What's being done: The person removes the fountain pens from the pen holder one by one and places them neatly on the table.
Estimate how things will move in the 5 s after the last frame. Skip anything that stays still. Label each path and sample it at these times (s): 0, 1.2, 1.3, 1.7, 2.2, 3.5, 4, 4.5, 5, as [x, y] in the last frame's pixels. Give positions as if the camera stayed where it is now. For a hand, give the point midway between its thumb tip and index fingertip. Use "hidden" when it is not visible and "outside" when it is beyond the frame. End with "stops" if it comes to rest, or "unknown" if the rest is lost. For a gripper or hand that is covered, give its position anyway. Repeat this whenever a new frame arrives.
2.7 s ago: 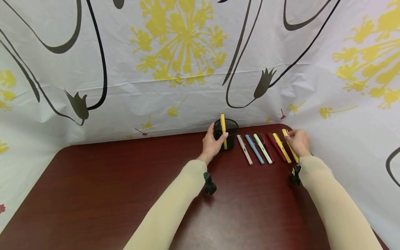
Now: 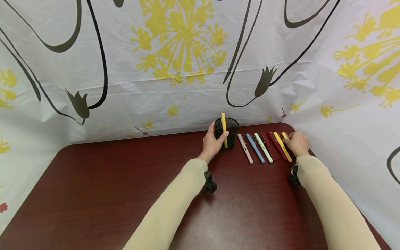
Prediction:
yellow fountain pen: [224, 130] [224, 130] [224, 130] [224, 130] [224, 130] [224, 129] [227, 122] [243, 108] [262, 112]
right hand: [290, 139] [290, 130] [286, 123] [254, 110] [233, 116] [227, 121] [232, 112] [249, 98] [266, 101]

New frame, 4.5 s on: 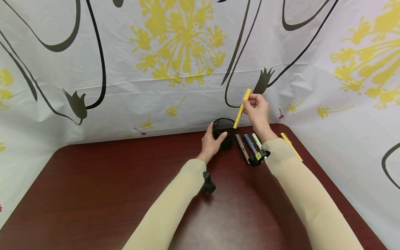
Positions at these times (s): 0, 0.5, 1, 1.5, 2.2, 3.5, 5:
yellow fountain pen: [242, 108] [260, 113] [280, 124] [296, 133] [298, 140] [298, 144] [300, 146]
right hand: [248, 99] [264, 102] [282, 112] [297, 126] [298, 134] [300, 138] [299, 133]

